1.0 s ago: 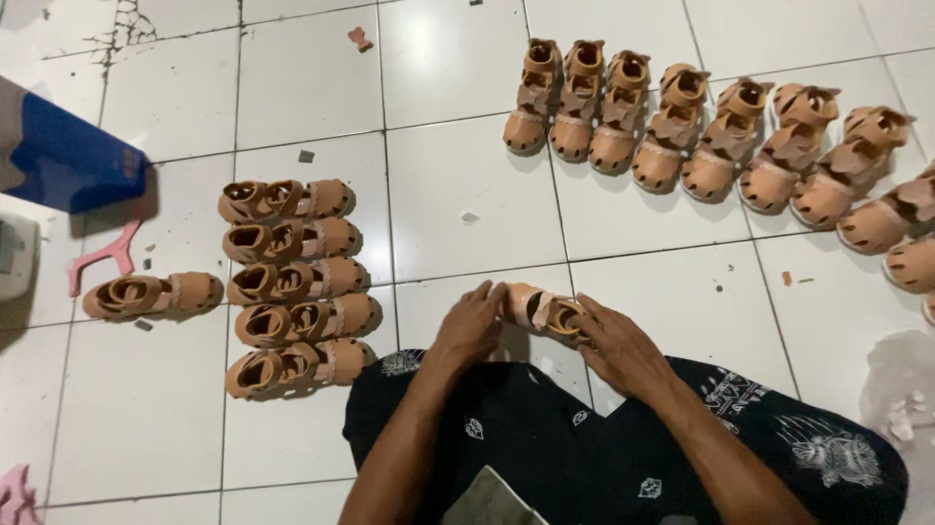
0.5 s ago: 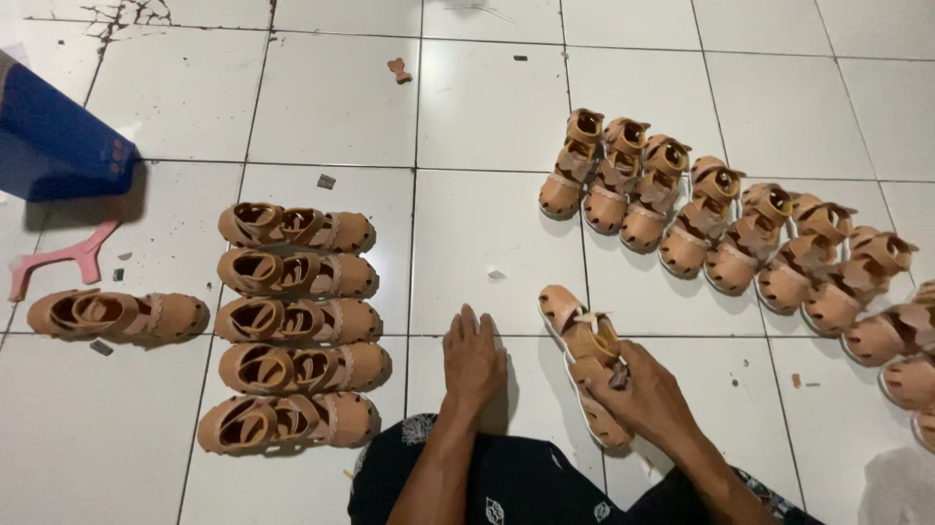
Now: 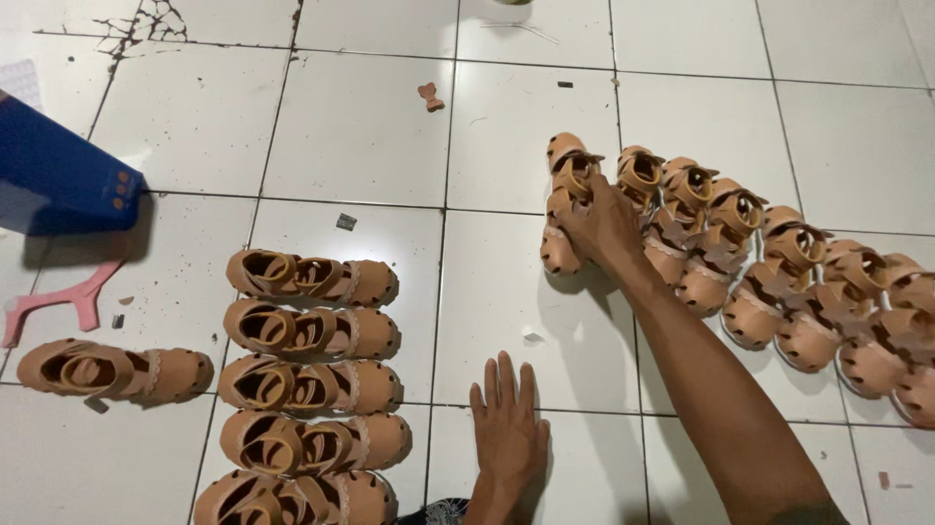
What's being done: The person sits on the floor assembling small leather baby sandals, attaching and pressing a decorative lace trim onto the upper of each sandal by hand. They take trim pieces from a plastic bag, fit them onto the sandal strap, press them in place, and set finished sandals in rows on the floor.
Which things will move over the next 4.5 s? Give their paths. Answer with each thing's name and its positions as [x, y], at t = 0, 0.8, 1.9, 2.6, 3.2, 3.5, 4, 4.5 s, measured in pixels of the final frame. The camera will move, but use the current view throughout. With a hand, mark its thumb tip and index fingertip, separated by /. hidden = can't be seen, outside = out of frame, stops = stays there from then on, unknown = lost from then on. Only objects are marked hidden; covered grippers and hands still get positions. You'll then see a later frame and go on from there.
tan leather baby sandal: [573, 182] [565, 228] stops
tan leather baby sandal: [80, 370] [80, 370] [84, 363] [470, 499] [614, 523] [586, 497] [588, 498] [550, 477]
tan leather baby sandal: [164, 375] [164, 375] [159, 357] [551, 483] outside [691, 511] [661, 524] outside
left hand: [543, 426]/[522, 367] [544, 427]/[533, 400] [100, 383]/[77, 361] outside outside outside/[590, 515] outside outside/[576, 507]
right hand: [556, 213]/[586, 190] [593, 462]/[612, 417] [541, 447]/[549, 456] outside outside outside outside outside

